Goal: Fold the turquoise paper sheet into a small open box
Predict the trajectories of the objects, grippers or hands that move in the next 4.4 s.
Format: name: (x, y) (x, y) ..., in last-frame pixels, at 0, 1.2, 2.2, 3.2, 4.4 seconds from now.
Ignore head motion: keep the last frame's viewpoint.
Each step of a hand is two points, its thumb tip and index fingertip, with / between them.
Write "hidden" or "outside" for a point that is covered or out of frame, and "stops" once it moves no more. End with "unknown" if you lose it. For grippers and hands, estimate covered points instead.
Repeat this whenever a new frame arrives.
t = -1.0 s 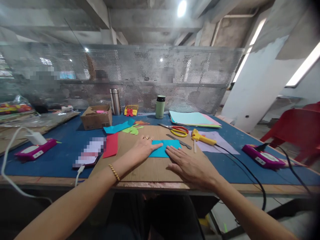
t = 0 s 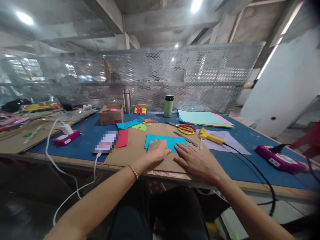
turquoise folded paper sheet: (166, 143) (166, 143) (160, 150) (162, 151) (158, 149)
left hand: (170, 150)/(166, 150) (179, 167)/(175, 151) (167, 183)/(168, 161) (163, 178)/(170, 166) (163, 176)/(168, 164)
right hand: (175, 159)/(173, 149) (176, 160)/(173, 151) (180, 180)/(173, 165) (183, 175)/(176, 171) (175, 159)/(177, 162)

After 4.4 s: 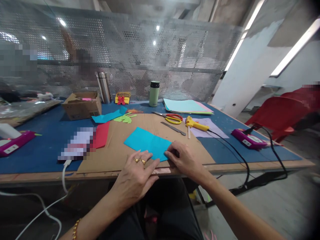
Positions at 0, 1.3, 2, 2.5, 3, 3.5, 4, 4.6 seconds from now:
turquoise folded paper sheet: (148, 144) (149, 143) (151, 143) (151, 144) (152, 144) (152, 145) (152, 145) (147, 151)
left hand: (156, 174)/(160, 160) (159, 175)/(163, 159) (162, 174)/(164, 161) (161, 173)/(163, 160) (165, 172)/(165, 161) (156, 174)/(160, 163) (156, 168)/(156, 156) (163, 152)/(159, 155)
right hand: (166, 152)/(169, 155) (167, 151)/(170, 155) (168, 164)/(165, 161) (180, 163)/(184, 165) (170, 172)/(168, 164) (171, 172)/(168, 163) (168, 176)/(168, 162) (174, 162)/(169, 161)

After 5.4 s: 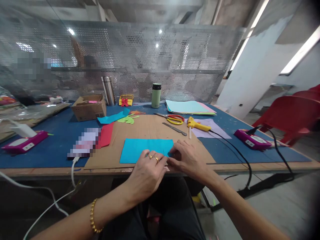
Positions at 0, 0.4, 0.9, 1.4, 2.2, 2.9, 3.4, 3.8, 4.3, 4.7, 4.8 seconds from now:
left hand: (166, 166)/(167, 162) (165, 170)/(169, 162) (165, 169)/(169, 162) (165, 169)/(169, 162) (165, 169)/(168, 162) (158, 165)/(165, 167) (166, 165)/(168, 164) (132, 170)/(137, 156) (132, 170)/(138, 165) (135, 162)/(138, 164) (136, 155)/(137, 158)
right hand: (168, 157)/(172, 155) (169, 155)/(172, 154) (177, 147)/(174, 149) (170, 155)/(174, 156) (169, 152)/(173, 151) (171, 150)/(174, 150) (171, 149)/(174, 150) (167, 159)/(169, 159) (162, 163)/(160, 149) (149, 173)/(145, 165) (147, 169)/(145, 162)

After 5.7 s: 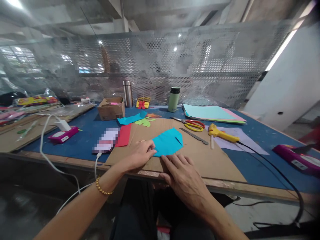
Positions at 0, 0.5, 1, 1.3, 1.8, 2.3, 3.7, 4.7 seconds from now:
left hand: (155, 151)/(154, 152) (154, 149)/(152, 155) (155, 149)/(152, 153) (154, 149)/(152, 153) (155, 149)/(153, 152) (156, 150)/(153, 151) (156, 158)/(160, 154) (156, 159)/(159, 154)

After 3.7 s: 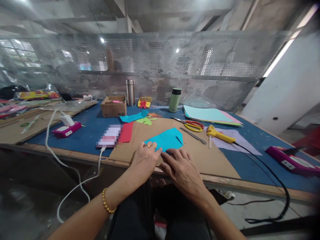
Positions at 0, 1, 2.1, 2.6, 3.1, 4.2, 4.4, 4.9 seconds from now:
left hand: (158, 155)/(161, 151) (157, 156)/(160, 151) (151, 157)/(154, 158) (159, 151)/(155, 151) (160, 155)/(154, 155) (157, 159)/(154, 156) (155, 158)/(153, 156) (148, 147)/(148, 149)

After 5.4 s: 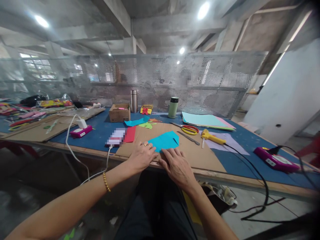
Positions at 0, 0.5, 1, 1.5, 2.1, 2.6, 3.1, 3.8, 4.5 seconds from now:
turquoise folded paper sheet: (162, 142) (162, 142) (161, 142) (162, 142) (163, 142) (164, 141) (168, 146) stops
left hand: (158, 154)/(155, 152) (159, 156)/(157, 144) (155, 159)/(150, 149) (164, 168)/(161, 152) (165, 165)/(162, 150) (161, 151)/(163, 142) (154, 147)/(155, 150) (159, 152)/(159, 153) (158, 147)/(155, 151)
right hand: (161, 160)/(161, 155) (160, 160)/(159, 154) (160, 160)/(160, 155) (176, 147)/(171, 146) (179, 148)/(178, 147) unknown

